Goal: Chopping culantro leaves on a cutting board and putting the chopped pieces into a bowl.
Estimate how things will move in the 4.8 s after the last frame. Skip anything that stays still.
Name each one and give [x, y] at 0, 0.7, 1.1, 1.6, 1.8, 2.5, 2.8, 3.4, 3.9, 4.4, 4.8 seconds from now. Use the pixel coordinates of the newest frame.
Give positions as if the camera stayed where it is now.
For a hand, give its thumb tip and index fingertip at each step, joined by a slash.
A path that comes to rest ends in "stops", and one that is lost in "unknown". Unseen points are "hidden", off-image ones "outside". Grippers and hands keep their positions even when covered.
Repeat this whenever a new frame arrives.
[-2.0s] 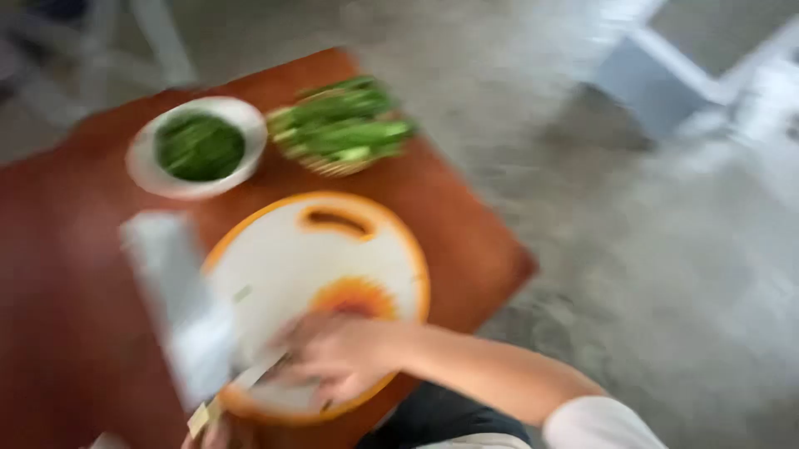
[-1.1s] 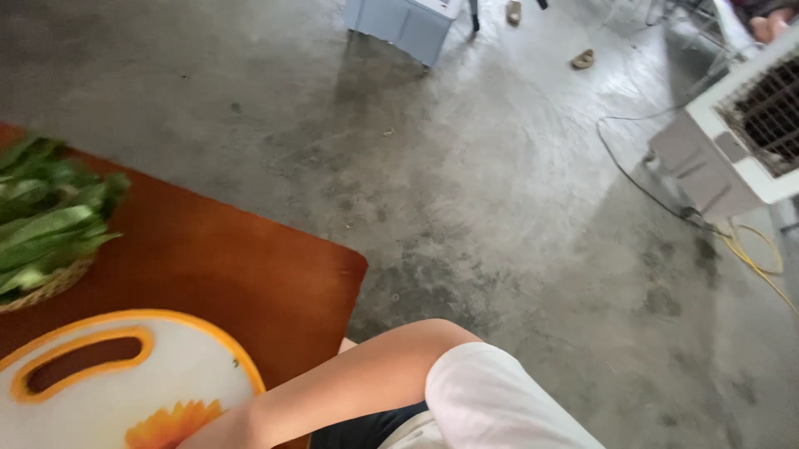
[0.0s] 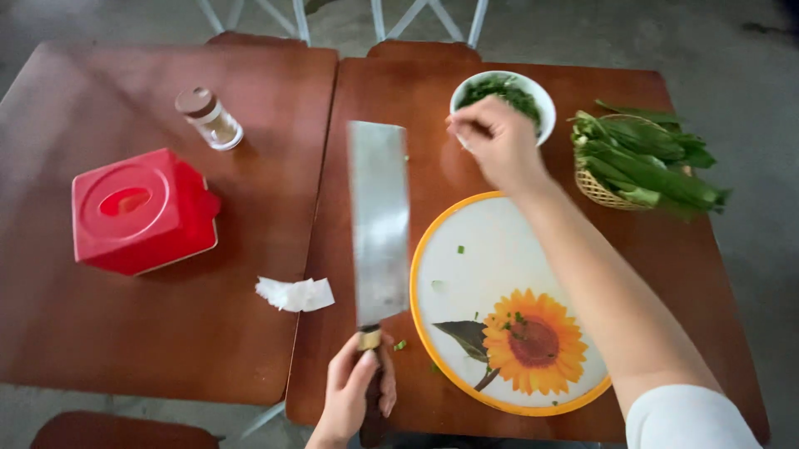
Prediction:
cleaver with wooden handle: [380, 262] [291, 284] [296, 273] [299, 272] [294, 272] [284, 278] [280, 279] [283, 274] [277, 277] [284, 275] [410, 267]
left hand: [374, 354]/[388, 344] [314, 371]/[328, 356] [319, 372]/[332, 358] [318, 368]/[330, 355] [316, 368]/[328, 355] [312, 363]/[324, 350] [312, 363]/[323, 348] [313, 360]/[324, 348] [309, 362]/[322, 349] [309, 369]/[324, 360] [370, 326]/[389, 346]
right hand: [452, 127]/[452, 121] [367, 254]/[366, 245] [391, 242]/[387, 242] [394, 336]/[384, 335] [375, 348]/[362, 346] [482, 94]/[483, 78] [479, 169]/[480, 164] [483, 261]/[474, 258] [478, 264]/[468, 263] [490, 289]/[479, 285] [614, 287]/[608, 277]

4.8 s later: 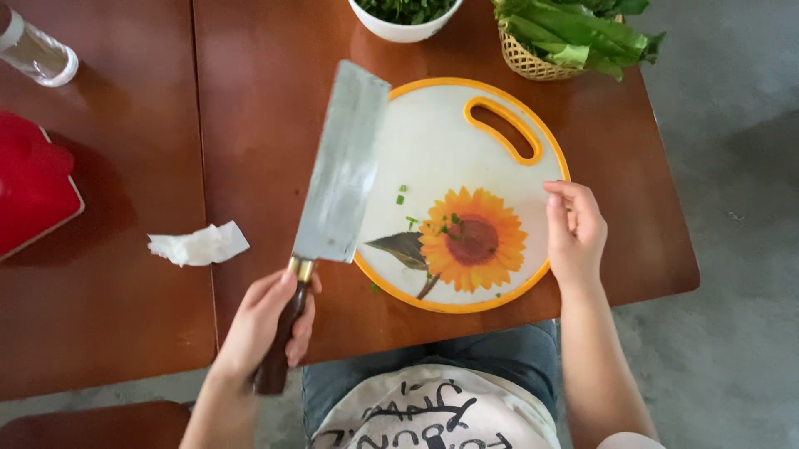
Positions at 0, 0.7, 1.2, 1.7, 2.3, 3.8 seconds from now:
cleaver with wooden handle: [330, 200] [437, 235] [458, 245] [463, 216] [478, 216] [448, 249]
left hand: [290, 271]/[316, 289] [398, 288]/[386, 330] [418, 305]/[410, 350] [417, 311]/[401, 306] [425, 314]/[404, 319] [358, 286]/[356, 264]
right hand: [553, 196]/[547, 187] [546, 209]/[538, 194] [507, 246]/[510, 211] [546, 236]/[536, 222] [559, 240]/[548, 239] [574, 247]/[602, 242]

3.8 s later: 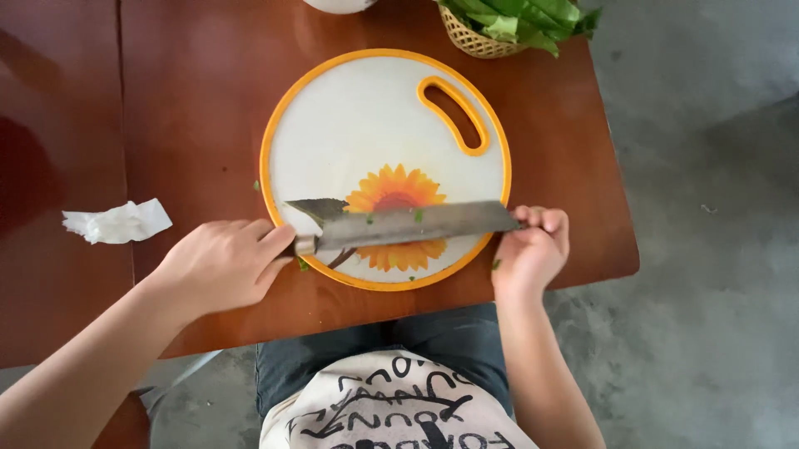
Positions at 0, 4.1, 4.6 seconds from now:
cleaver with wooden handle: [381, 228] [292, 173] [324, 185]
left hand: [280, 261]/[279, 237] [264, 288]/[275, 284] [273, 300]/[276, 292]
right hand: [517, 233]/[543, 227] [352, 204]/[368, 153] [360, 187]/[363, 159]

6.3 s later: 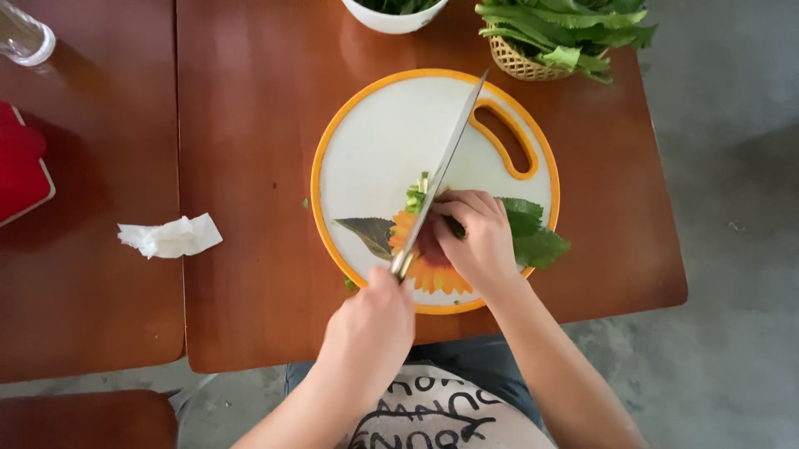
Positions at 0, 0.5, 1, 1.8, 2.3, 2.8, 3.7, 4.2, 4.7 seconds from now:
cleaver with wooden handle: [431, 193] [410, 198] [411, 201] [323, 181] [262, 184] [326, 190] [393, 205] [425, 214] [410, 184]
left hand: [407, 287]/[386, 300] [374, 285]/[351, 299] [378, 303]/[358, 316] [302, 271]/[284, 293] [259, 280]/[253, 300] [303, 279]/[287, 300] [356, 313]/[341, 326] [396, 321]/[374, 334] [401, 262]/[379, 279]
right hand: [439, 223]/[434, 212] [437, 219]/[438, 209] [442, 218]/[440, 208] [438, 218]/[442, 209] [439, 220]/[437, 208] [438, 219]/[435, 206] [440, 214]/[448, 207] stops

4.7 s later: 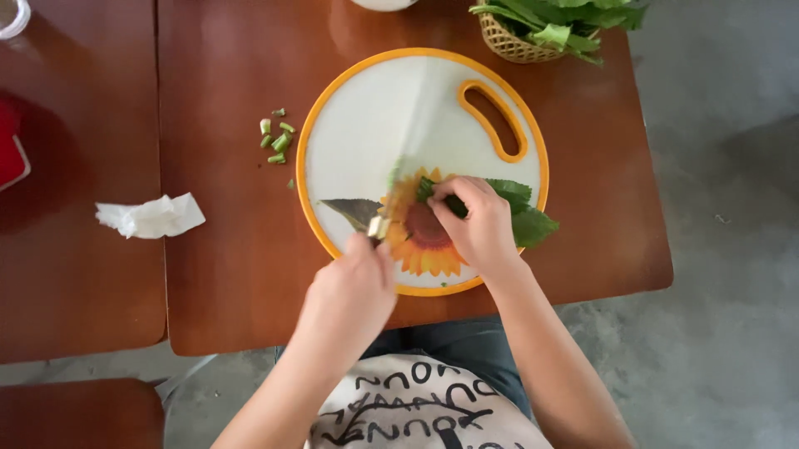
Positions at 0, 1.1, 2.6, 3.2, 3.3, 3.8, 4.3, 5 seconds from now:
cleaver with wooden handle: [399, 168] [406, 149] [441, 164] [445, 134] [444, 140] [435, 171] [440, 180] [444, 179]
left hand: [388, 249]/[366, 266] [395, 240]/[372, 259] [410, 272]/[388, 286] [427, 212]/[403, 229] [420, 222]/[395, 239] [396, 277]/[371, 293] [403, 287]/[378, 306] [413, 277]/[390, 285]

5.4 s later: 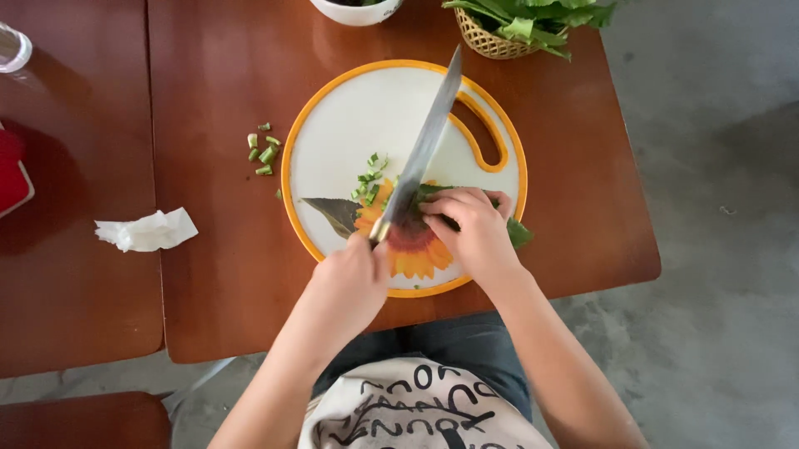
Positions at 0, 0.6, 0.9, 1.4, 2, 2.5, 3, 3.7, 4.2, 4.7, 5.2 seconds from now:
cleaver with wooden handle: [415, 166] [417, 133] [391, 158] [428, 187] [428, 171] [376, 175] [392, 178] [376, 177] [400, 197] [426, 201] [427, 203]
bunch of culantro leaves: [473, 210] [475, 210] [472, 215] [479, 214] [477, 215] [473, 217] [457, 217] [447, 221] [451, 214] [463, 220] [466, 219]
left hand: [383, 247]/[363, 265] [386, 221]/[368, 240] [364, 251]/[348, 273] [392, 290]/[371, 307] [399, 267]/[378, 277] [351, 280]/[328, 298] [359, 284]/[347, 291] [346, 281]/[346, 287] [366, 304]/[351, 318] [381, 309]/[360, 318] [381, 313]/[359, 324]
right hand: [430, 219]/[428, 212] [429, 217]/[427, 212] [430, 219]/[429, 215] [431, 218]/[433, 211] [433, 221]/[431, 213] [431, 221]/[433, 210] [421, 222]/[432, 194] [430, 217]/[441, 181] [436, 214]/[442, 192] stops

